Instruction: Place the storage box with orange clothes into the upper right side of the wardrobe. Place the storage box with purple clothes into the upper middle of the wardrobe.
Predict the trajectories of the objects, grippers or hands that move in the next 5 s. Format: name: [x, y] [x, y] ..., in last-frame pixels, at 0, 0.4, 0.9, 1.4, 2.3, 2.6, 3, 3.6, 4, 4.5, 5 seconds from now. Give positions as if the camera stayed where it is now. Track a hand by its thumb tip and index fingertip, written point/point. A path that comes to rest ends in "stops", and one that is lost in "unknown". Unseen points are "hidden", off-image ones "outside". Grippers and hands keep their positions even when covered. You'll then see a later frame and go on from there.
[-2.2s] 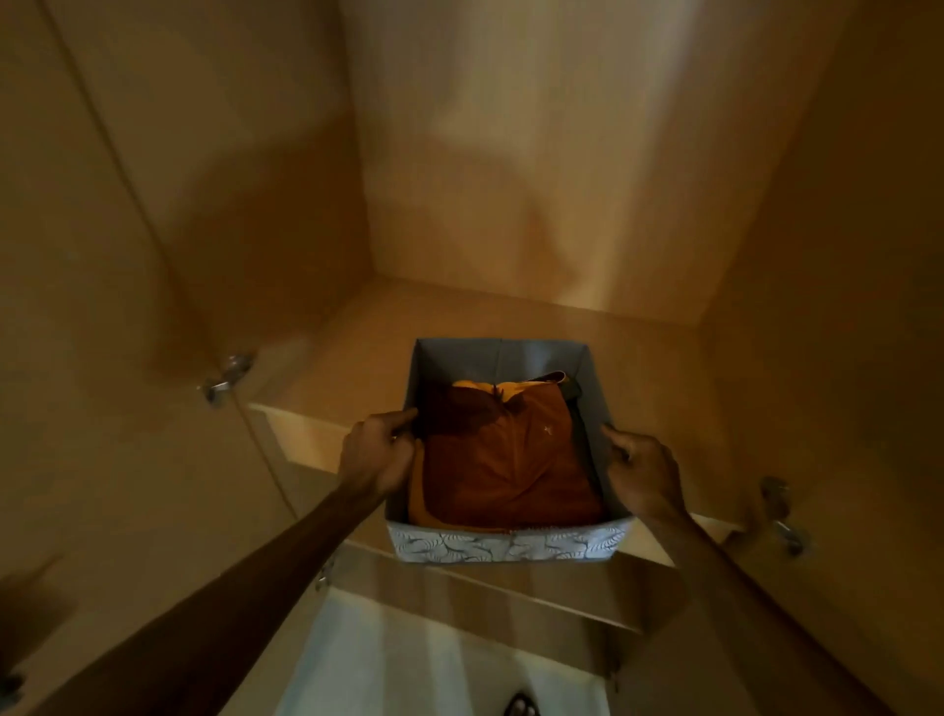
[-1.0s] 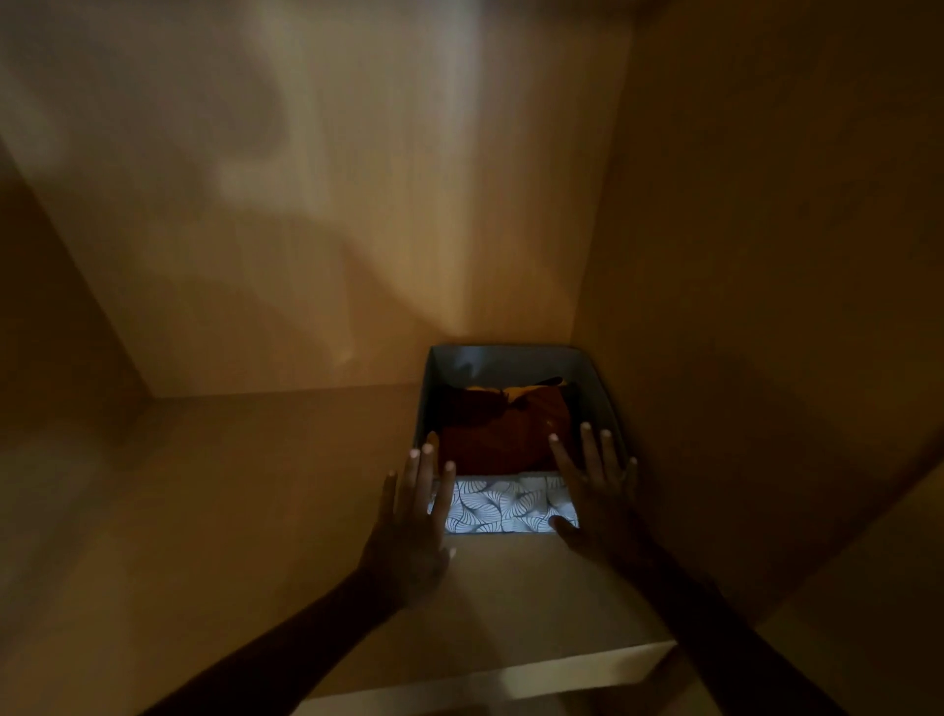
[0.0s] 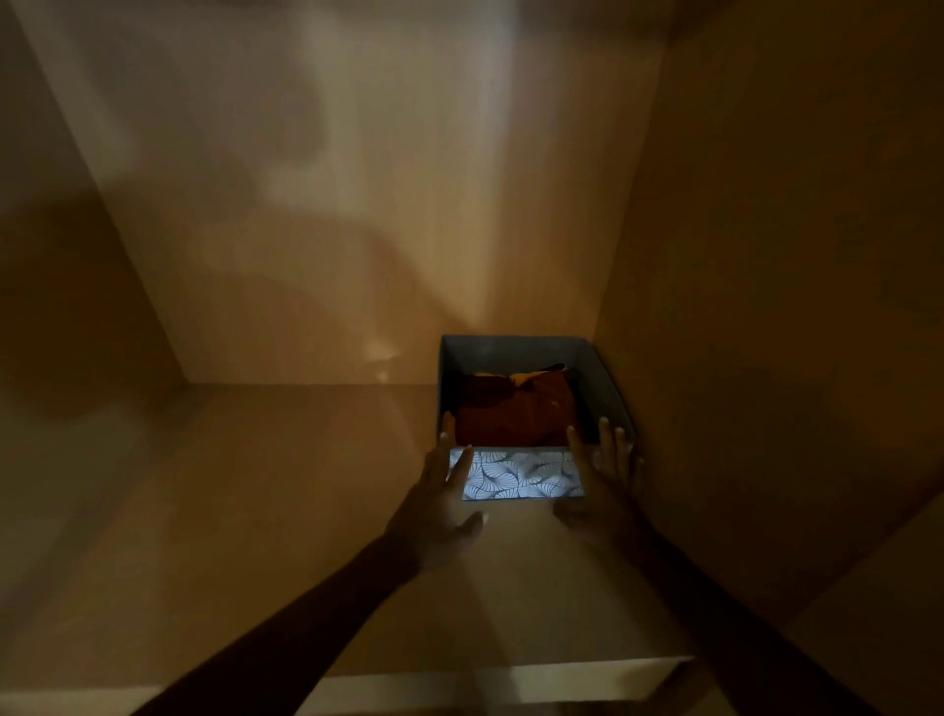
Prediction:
left hand: [490, 513]/[469, 442] [371, 615]/[372, 587] outside unknown
right hand: [544, 495]/[572, 428] [455, 616]/[473, 557] outside unknown

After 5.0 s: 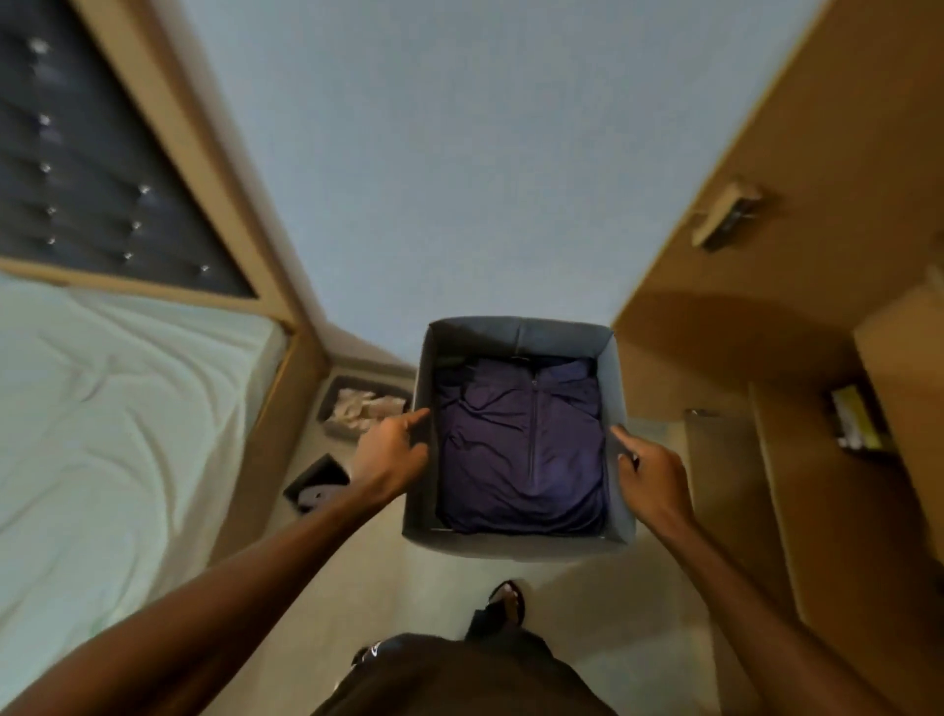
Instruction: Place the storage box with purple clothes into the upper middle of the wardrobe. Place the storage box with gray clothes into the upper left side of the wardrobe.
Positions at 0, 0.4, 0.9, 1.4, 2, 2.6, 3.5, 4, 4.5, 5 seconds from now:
storage box with purple clothes: [519, 437] [767, 378] outside outside outside outside outside outside stops
left hand: [420, 451]/[427, 409] [657, 336]/[674, 312] [903, 278]/outside outside outside outside outside outside [793, 377]/[801, 368] [541, 398]/[542, 388]
right hand: [628, 456]/[616, 424] [890, 437]/[883, 409] outside outside outside outside outside outside [877, 418]/[882, 403] [620, 384]/[615, 374]

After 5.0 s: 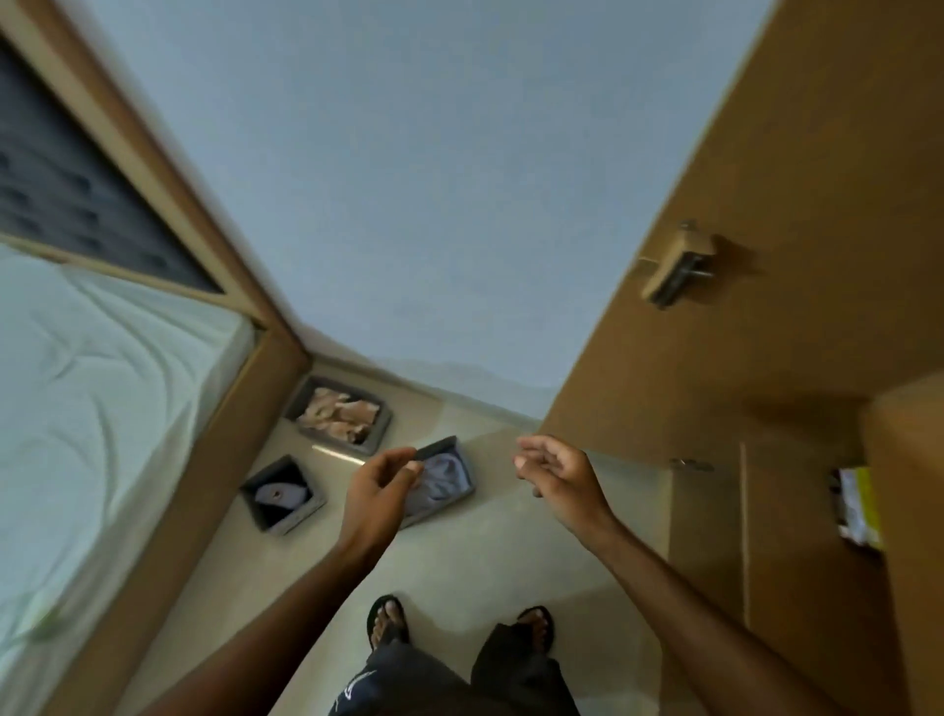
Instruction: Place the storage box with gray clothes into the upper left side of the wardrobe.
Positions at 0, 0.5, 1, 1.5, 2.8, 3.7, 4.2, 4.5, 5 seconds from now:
narrow storage box with gray clothes: [434, 480] [434, 480] [434, 480] [422, 480] [622, 450] outside outside outside outside
left hand: [416, 466]/[421, 454] [306, 466]/[309, 460] [375, 492]/[370, 494] [399, 495]/[389, 495] [533, 447]/[537, 428] outside outside outside outside
right hand: [516, 460]/[515, 446] [382, 440]/[379, 431] [437, 466]/[438, 466] [456, 469]/[462, 466] [755, 499]/[750, 453] outside outside outside outside

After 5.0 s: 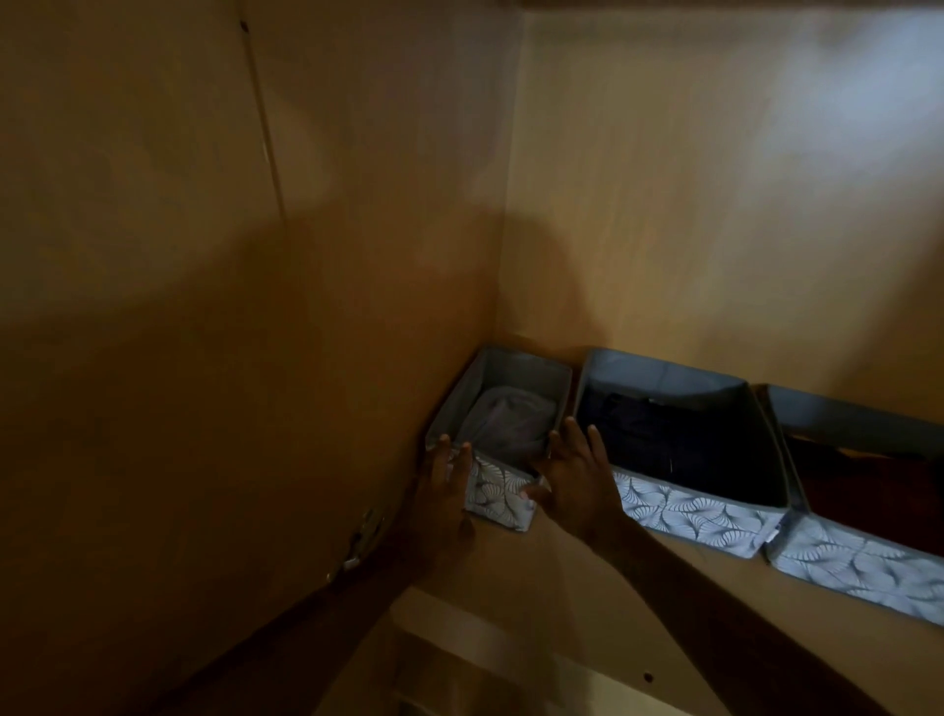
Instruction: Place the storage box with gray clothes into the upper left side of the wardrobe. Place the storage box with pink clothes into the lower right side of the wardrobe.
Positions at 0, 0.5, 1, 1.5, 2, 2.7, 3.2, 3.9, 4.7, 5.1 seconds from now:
narrow storage box with gray clothes: [501, 435] [510, 414] [519, 403] stops
left hand: [468, 517]/[461, 439] [482, 488]/[477, 413] [495, 475]/[488, 402] [484, 471]/[474, 427] outside/[384, 710] unknown
right hand: [525, 501]/[538, 480] [530, 454]/[537, 434] [542, 435]/[545, 419] [534, 455]/[533, 425] [474, 681]/[467, 655] outside unknown

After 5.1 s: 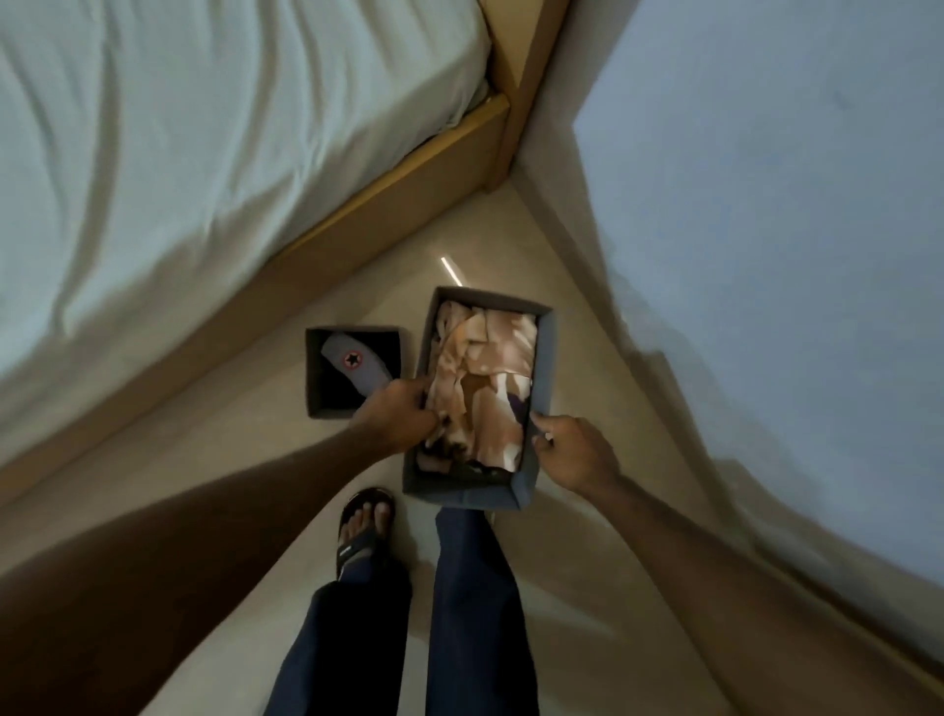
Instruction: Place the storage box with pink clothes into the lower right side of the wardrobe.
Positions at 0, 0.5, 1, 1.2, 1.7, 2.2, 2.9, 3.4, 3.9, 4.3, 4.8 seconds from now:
narrow storage box with pink patterned clothes: [479, 396] outside outside hidden hidden hidden hidden hidden hidden hidden hidden
left hand: [439, 412]/[438, 401] outside outside unknown
right hand: [539, 434]/[530, 412] outside outside unknown

